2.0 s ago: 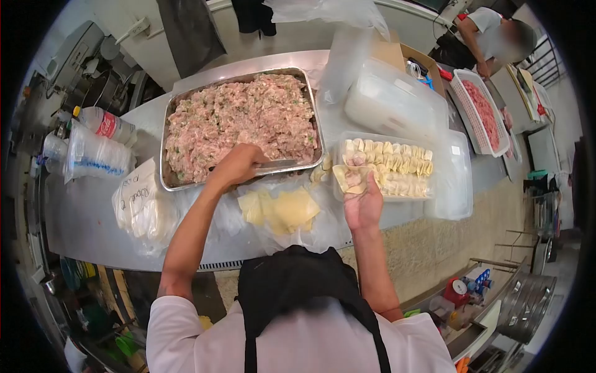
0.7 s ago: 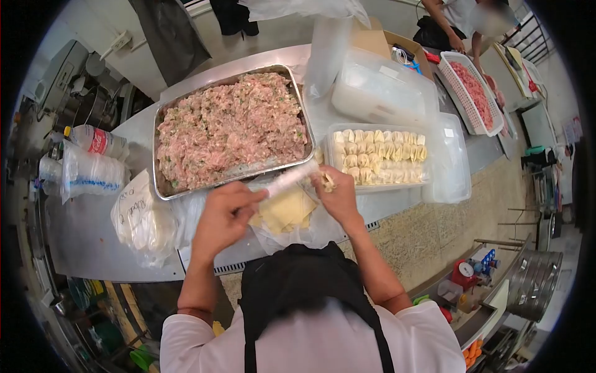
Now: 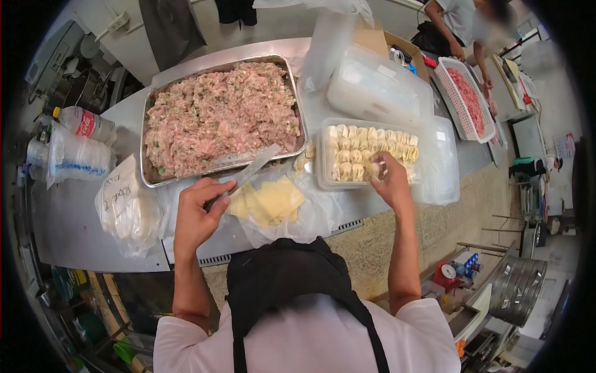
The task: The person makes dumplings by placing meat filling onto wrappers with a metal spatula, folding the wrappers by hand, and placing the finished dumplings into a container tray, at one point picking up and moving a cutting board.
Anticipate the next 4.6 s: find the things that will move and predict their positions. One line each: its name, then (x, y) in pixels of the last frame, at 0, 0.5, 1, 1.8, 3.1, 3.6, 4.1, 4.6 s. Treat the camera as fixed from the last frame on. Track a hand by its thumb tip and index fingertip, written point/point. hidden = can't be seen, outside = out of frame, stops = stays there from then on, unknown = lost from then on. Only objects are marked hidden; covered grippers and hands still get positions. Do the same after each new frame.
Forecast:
metal spatula: (249, 171) (238, 180) (219, 178) (261, 152) (292, 169) (275, 165) (258, 158) (252, 162)
yellow dumpling wrapper: hidden hidden (268, 201) (318, 187) (313, 154) (336, 172) (386, 162) (381, 161)
left hand: (227, 201)/(233, 181) (224, 205)/(226, 187) (211, 202)/(213, 184) (253, 158)/(265, 154) (273, 188)/(285, 175) (248, 202)/(263, 184) (232, 192)/(240, 170) (228, 195)/(236, 174)
right hand: (370, 172)/(376, 161) (369, 172)/(374, 159) (272, 206)/(270, 199) (326, 192)/(318, 175) (334, 148)/(318, 133) (324, 165)/(323, 168) (385, 157)/(390, 154) (374, 163)/(382, 153)

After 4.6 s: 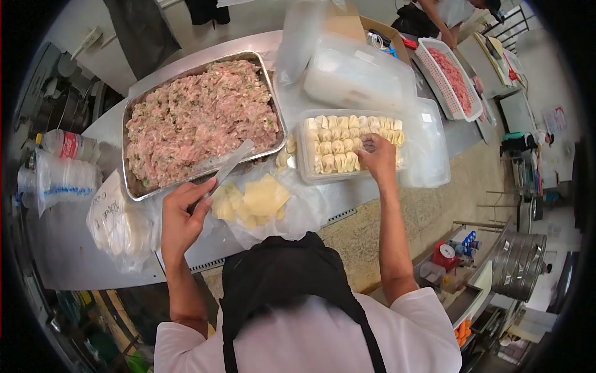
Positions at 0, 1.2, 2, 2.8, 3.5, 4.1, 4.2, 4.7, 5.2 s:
metal spatula: (228, 166) (229, 178) (235, 136) (239, 140) (251, 135) (238, 112) (247, 135) (226, 148) (202, 142)
yellow dumpling wrapper: hidden (254, 193) (301, 194) (296, 207) (300, 211) (322, 207) (317, 209) (306, 202) (311, 206)
left hand: (209, 202)/(213, 180) (232, 197)/(227, 197) (220, 157)/(225, 144) (226, 148)/(221, 148) (238, 143)/(238, 144) (227, 120)/(226, 119) (231, 143)/(230, 142) (215, 150)/(212, 152) (186, 153)/(183, 154)
right hand: (358, 152)/(365, 141) (258, 197)/(260, 192) (316, 174)/(296, 168) (302, 200)/(290, 191) (306, 204)/(294, 197) (325, 201)/(314, 197) (322, 202)/(310, 198) (312, 197)/(299, 188) (322, 198)/(307, 190)

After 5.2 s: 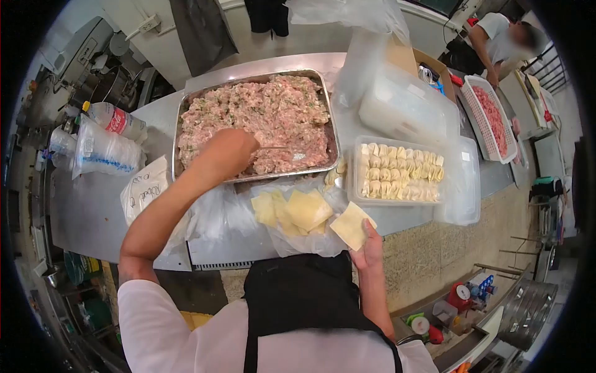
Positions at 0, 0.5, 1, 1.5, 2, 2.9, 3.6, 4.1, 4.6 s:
metal spatula: (265, 148) (267, 161) (271, 168) (299, 186) (312, 188) (288, 179) (258, 172) (248, 178) (275, 187)
yellow dumpling wrapper: (353, 226) (341, 209) (332, 196) (333, 184) (334, 177) (424, 187) (408, 186) hidden hidden
left hand: (248, 155)/(245, 155) (251, 170)/(264, 163) (254, 178)/(270, 172) (267, 205)/(281, 195) (283, 207)/(300, 193) (255, 204)/(268, 187) (241, 200)/(247, 179) (238, 203)/(240, 184) (275, 200)/(276, 185)
right hand: (365, 219)/(351, 210) (350, 206)/(341, 194) (347, 192)/(336, 180) (349, 176)/(333, 165) (353, 175)/(340, 160) (434, 179)/(432, 184) (400, 189)/(406, 181) (297, 217)/(298, 212) (303, 214)/(306, 211)

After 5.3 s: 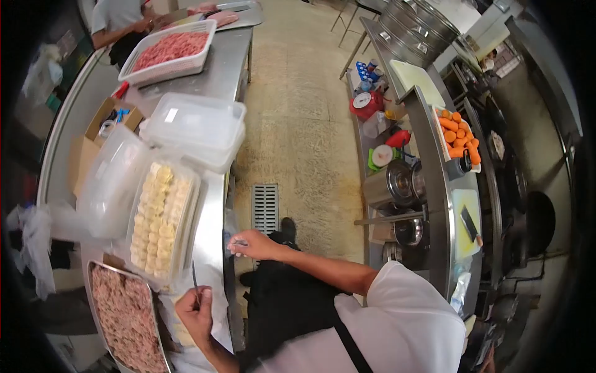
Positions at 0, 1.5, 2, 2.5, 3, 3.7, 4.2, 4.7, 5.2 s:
metal spatula: (196, 283) (345, 63) (355, 56) (367, 60) (369, 50) (374, 25) (340, 211) outside outside
white cutting board: (416, 82) (416, 82) (411, 97) (403, 94) (386, 74) (367, 33) (323, 232) (359, 362) outside
left hand: (207, 289)/(208, 291) (349, 65)/(346, 71) (359, 58)/(357, 64) (372, 64)/(368, 67) (379, 67)/(370, 65) (378, 44)/(371, 36) (360, 228)/(351, 229) outside outside
right hand: (231, 248)/(232, 250) (415, 64)/(414, 65) (434, 96)/(441, 98) (430, 95)/(435, 96) (415, 90)/(418, 94) (355, 72)/(354, 89) (308, 155)/(308, 156) (294, 189)/(293, 186) (245, 248)/(247, 246)

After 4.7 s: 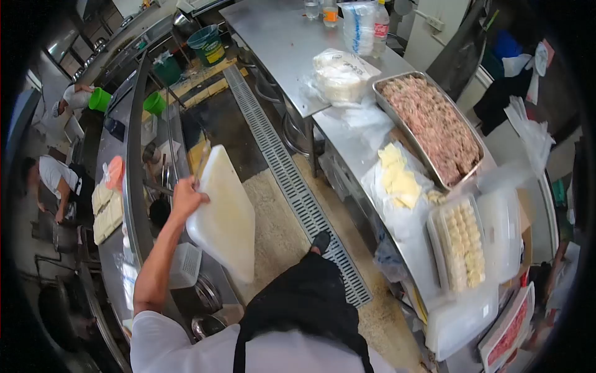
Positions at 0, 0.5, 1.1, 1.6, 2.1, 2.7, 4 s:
metal spatula: (201, 166) (215, 94) (227, 57) (252, 44) (284, 31) (363, 106) (434, 167)
white cutting board: (224, 213) (232, 59) (257, 46) (271, 43) stops
left hand: (207, 199)/(197, 192) (201, 55)/(190, 59) (239, 58)/(232, 62) (252, 52)/(250, 58) (288, 40)/(279, 45) (348, 111)/(354, 104) (423, 176)/(427, 168)
right hand: (354, 330)/(355, 330) (373, 262)/(370, 264) (318, 217)/(318, 222) (286, 223)/(286, 231) (312, 212)/(312, 219) (399, 197)/(401, 194) (423, 182)/(420, 184)

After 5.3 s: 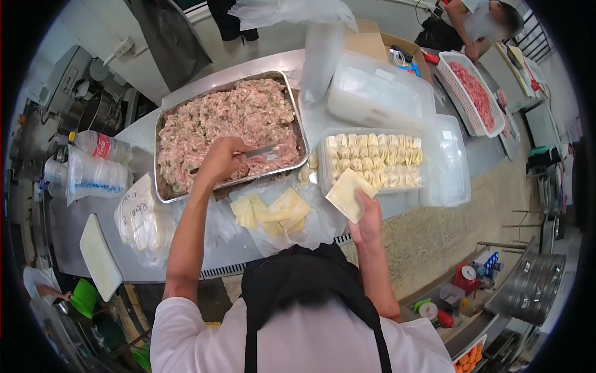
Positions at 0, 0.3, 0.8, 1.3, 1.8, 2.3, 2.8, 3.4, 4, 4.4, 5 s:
metal spatula: (253, 153) (259, 167) (261, 163) (259, 164) (294, 177) (308, 182) (308, 198) (266, 174) (250, 175) (234, 179) (248, 172)
yellow dumpling wrapper: (350, 194) (348, 190) (346, 184) (344, 181) (321, 163) (336, 165) (327, 181) (398, 169) hidden hidden hidden
yellow dumpling wrapper: hidden hidden hidden hidden hidden hidden hidden hidden hidden (280, 207) (308, 182)
left hand: (242, 161)/(253, 149) (248, 172)/(261, 166) (250, 175)/(261, 166) (246, 174)/(259, 166) (274, 198)/(282, 186) (284, 204)/(293, 191) (286, 216)/(298, 204) (250, 205)/(255, 187) (236, 206)/(237, 188) (226, 206)/(224, 188) (231, 180)/(239, 173)
right hand: (359, 189)/(351, 177) (357, 185)/(350, 173) (353, 179)/(350, 164) (350, 176)/(346, 161) (339, 152)/(319, 144) (351, 156)/(335, 145) (325, 185)/(332, 161) (399, 167)/(403, 165) (380, 163)/(386, 155) (279, 219)/(277, 211) (326, 174)/(300, 169)

